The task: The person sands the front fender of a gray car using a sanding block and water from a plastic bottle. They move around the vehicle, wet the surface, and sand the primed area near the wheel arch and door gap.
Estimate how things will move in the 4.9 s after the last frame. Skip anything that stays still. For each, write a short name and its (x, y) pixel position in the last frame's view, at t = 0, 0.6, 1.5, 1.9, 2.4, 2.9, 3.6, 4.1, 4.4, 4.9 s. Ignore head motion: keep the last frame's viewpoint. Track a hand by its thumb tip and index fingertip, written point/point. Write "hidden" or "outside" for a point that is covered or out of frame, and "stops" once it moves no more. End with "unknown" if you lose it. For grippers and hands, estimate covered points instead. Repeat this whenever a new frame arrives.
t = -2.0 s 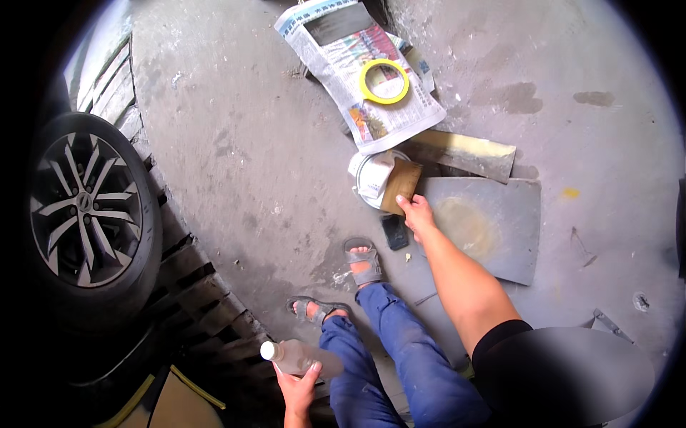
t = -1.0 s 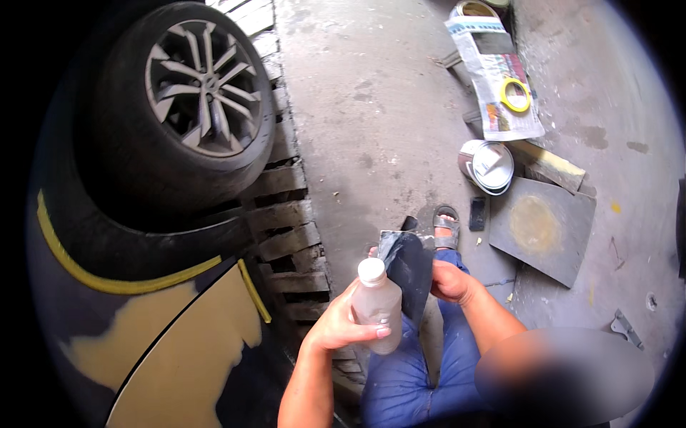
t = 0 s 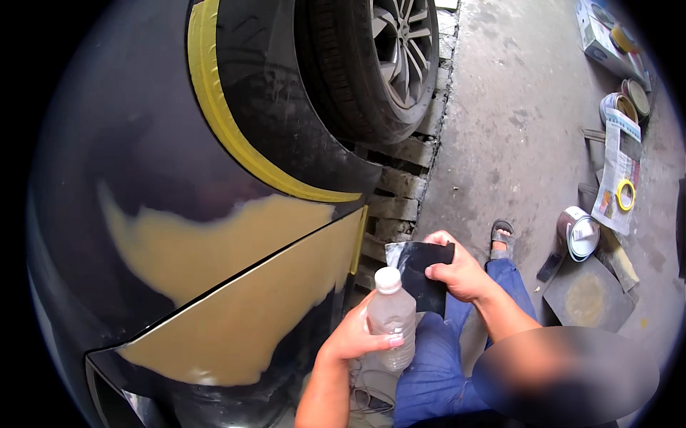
clear plastic water bottle with white cap: (391, 319) (317, 330) (294, 318) (292, 319) (291, 314) (306, 309) (317, 307) (312, 309) (310, 309) (315, 306)
folded sandpaper sheet: (420, 270) (332, 227) (288, 223) (305, 219) (294, 222) (322, 227) (314, 229) (339, 221) stops
left hand: (402, 343)/(397, 290) (299, 334)/(327, 292) (259, 325)/(303, 290) (250, 328)/(302, 294) (250, 321)/(306, 291) (267, 310)/(316, 286) (280, 304)/(321, 286) (282, 313)/(313, 288) (281, 315)/(312, 288) (288, 310)/(317, 287)
right hand: (425, 271)/(422, 251) (328, 232)/(333, 220) (295, 215)/(295, 199) (298, 216)/(299, 201) (303, 217)/(301, 202) (328, 220)/(326, 208) (324, 220)/(321, 212) (332, 218)/(334, 209) (335, 219)/(335, 210) (343, 220)/(343, 208)

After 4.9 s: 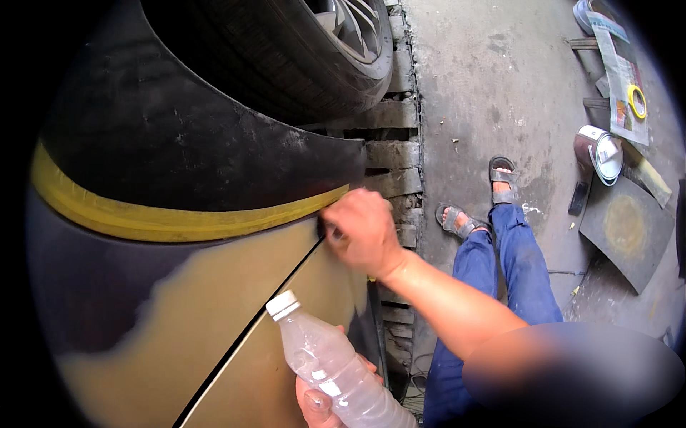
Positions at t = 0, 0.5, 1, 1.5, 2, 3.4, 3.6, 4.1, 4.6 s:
clear plastic water bottle with white cap: (333, 367) (335, 365) (330, 375) (306, 400) (299, 401) (314, 395) (313, 398) (341, 390) (386, 347)
folded sandpaper sheet: (331, 232) (320, 246) (330, 237) (300, 279) (300, 278) (336, 251) (347, 228) (345, 211) (335, 209)
left hand: (297, 396)/(330, 332) (300, 392)/(331, 331) (298, 401)/(319, 337) outside/(293, 357) (251, 421)/(299, 355) (253, 400)/(319, 354) (254, 406)/(317, 357) (296, 412)/(338, 354) (380, 371)/(371, 323)
right hand: (334, 230)/(328, 215) (327, 236)/(318, 223) (327, 259)/(331, 226) (308, 284)/(316, 230) (308, 278)/(313, 220) (309, 288)/(301, 238) (344, 257)/(338, 218) (341, 237)/(345, 200) (323, 234)/(329, 195)

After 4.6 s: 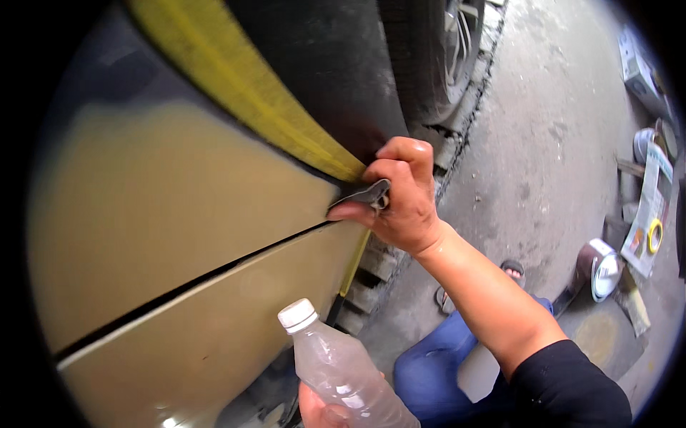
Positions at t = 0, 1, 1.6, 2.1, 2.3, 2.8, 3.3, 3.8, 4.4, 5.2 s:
clear plastic water bottle with white cap: (346, 379) (339, 358) (327, 378) outside outside outside outside outside hidden hidden
folded sandpaper sheet: (364, 196) (369, 193) (366, 195) (244, 197) (339, 201) (134, 245) (148, 219) hidden hidden hidden
left hand: (338, 408)/(333, 342) (345, 382)/(324, 314) (341, 392)/(308, 319) outside/(243, 371) outside/(211, 397) unknown
right hand: (333, 218)/(369, 177) (332, 206)/(366, 172) (332, 204)/(368, 181) (211, 225)/(251, 178) (292, 209)/(334, 185) (116, 252)/(113, 225) (126, 249)/(128, 206) unknown

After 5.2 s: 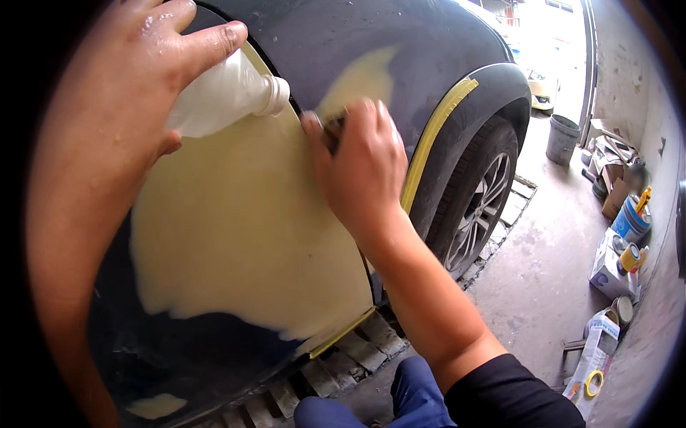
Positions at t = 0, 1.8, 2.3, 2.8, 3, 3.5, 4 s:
clear plastic water bottle with white cap: (220, 94) hidden hidden (191, 128) (189, 152) (163, 249) (157, 250)
folded sandpaper sheet: (333, 128) (338, 133) (379, 261) (399, 285) (401, 265) (379, 243) (373, 226)
right hand: (313, 126)/(347, 126) (329, 149)/(345, 142) (375, 265)/(380, 253) (396, 286)/(406, 278) (394, 267)/(407, 261) (372, 245)/(383, 240) (375, 238)/(386, 225)

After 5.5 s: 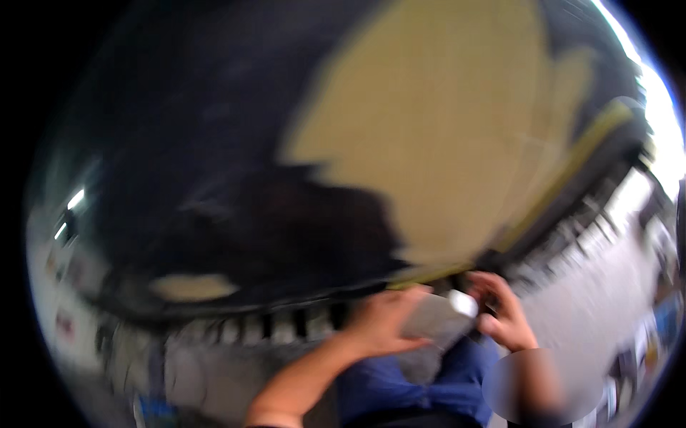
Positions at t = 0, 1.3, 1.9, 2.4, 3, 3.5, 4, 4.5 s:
clear plastic water bottle with white cap: (429, 317) (519, 384) (566, 394) (562, 415) (605, 360) (614, 240) (625, 217) (623, 222)
folded sandpaper sheet: (485, 305) (559, 318) (628, 339) (624, 347) (658, 298) (649, 321) (656, 277) (646, 267)
gray car door with primer patch: (279, 160) (270, 263) (108, 277) (122, 302) (334, 166) stops
left hand: (429, 338)/(429, 285) (84, 250)/(81, 227) unknown
right hand: (478, 320)/(477, 279) (537, 342)/(553, 319) (609, 355)/(618, 335) (605, 369)/(614, 348) (648, 305)/(646, 283) (640, 266)/(631, 267) (653, 209)/(637, 239) (646, 220)/(624, 229)

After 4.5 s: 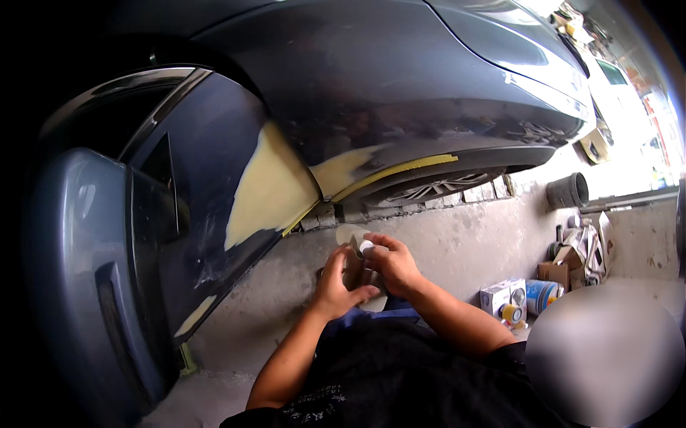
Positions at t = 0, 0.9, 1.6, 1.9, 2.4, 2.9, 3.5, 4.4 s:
clear plastic water bottle with white cap: (352, 238) (325, 241) outside outside (320, 19) outside (330, 41) (345, 16)
folded sandpaper sheet: (355, 267) (349, 276) (316, 242) (306, 194) (307, 203) (322, 208) (326, 207) (338, 184)
left hand: (365, 281)/(349, 247) (357, 285)/(337, 272) (318, 243)/(312, 245) (309, 200)/(300, 194) (310, 202)/(302, 203) (322, 211)/(316, 211) (330, 206)/(316, 204) (336, 188)/(330, 181)
right hand: (368, 244)/(363, 238) (356, 244)/(352, 237) (426, 84)/(351, 19) (368, 66)/(320, 21) (353, 85)/(296, 40) (397, 32)/(303, 0) (397, 81)/(307, 35) (404, 44)/(315, 12)

